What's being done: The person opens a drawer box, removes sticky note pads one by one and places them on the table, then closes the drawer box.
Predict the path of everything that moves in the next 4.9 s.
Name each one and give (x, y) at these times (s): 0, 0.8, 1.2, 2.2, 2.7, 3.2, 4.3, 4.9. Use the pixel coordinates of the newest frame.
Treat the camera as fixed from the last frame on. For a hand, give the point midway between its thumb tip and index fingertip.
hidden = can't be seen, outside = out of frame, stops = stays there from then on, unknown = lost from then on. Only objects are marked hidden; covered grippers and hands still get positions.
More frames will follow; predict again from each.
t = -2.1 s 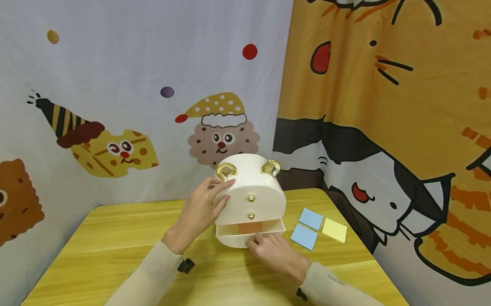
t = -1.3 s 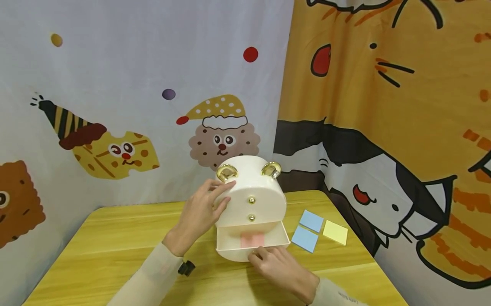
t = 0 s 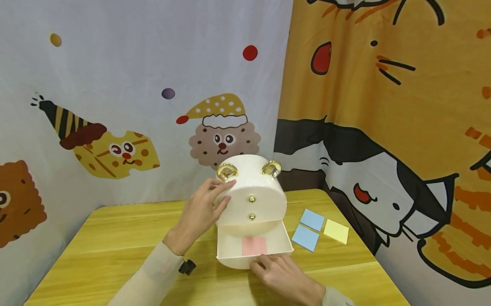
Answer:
right hand: (260, 270) (263, 274) (260, 276) (258, 282) (261, 285) (259, 286) (259, 279) (257, 259)

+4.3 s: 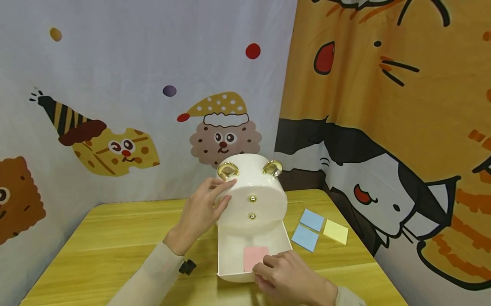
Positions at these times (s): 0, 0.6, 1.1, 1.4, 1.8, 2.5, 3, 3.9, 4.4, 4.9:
right hand: (259, 279) (257, 258) (256, 244) (254, 241) (252, 244) (250, 255) stops

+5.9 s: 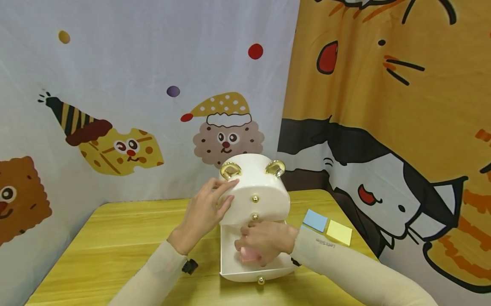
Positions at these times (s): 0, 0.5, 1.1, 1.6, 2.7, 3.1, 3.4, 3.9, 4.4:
pink sticky note pad: (252, 254) (248, 249) (246, 244) (247, 243) (271, 238) (281, 237) (288, 237) (298, 236) (305, 237)
right hand: (252, 257) (249, 253) (246, 251) (246, 251) (269, 248) (279, 245) (286, 246) (295, 243) (304, 242)

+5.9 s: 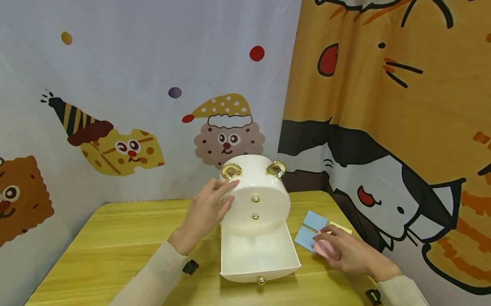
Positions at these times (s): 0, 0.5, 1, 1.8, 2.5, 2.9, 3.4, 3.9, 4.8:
right hand: (324, 253) (329, 257) (331, 258) (332, 260) (333, 261) (331, 259) (326, 252) (321, 246) (305, 250)

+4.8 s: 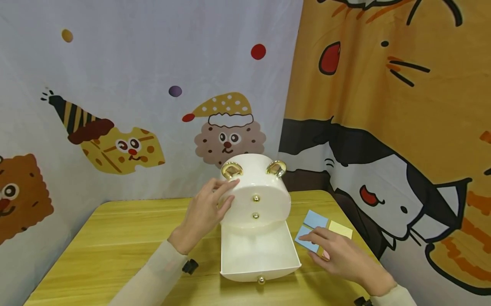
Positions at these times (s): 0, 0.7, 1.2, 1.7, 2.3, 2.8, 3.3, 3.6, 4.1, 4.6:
right hand: (307, 250) (292, 256) (281, 268) (273, 279) (266, 288) (261, 291) (262, 288) (264, 286) (261, 280) (261, 269)

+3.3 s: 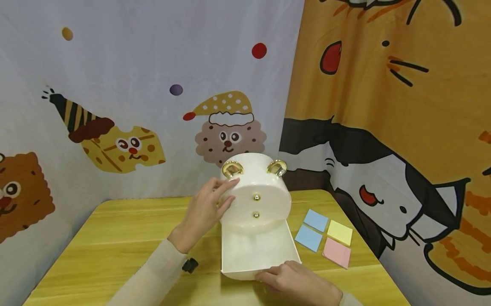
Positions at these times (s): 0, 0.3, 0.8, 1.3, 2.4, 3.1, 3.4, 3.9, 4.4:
white drawer with gold knob: (259, 251) (259, 250) (258, 246) (258, 243) (256, 238) (256, 235) (256, 234) (255, 232) (254, 229)
right hand: (262, 286) (264, 284) (261, 279) (261, 267) (257, 257) (257, 248) (256, 246) (256, 242) (255, 238)

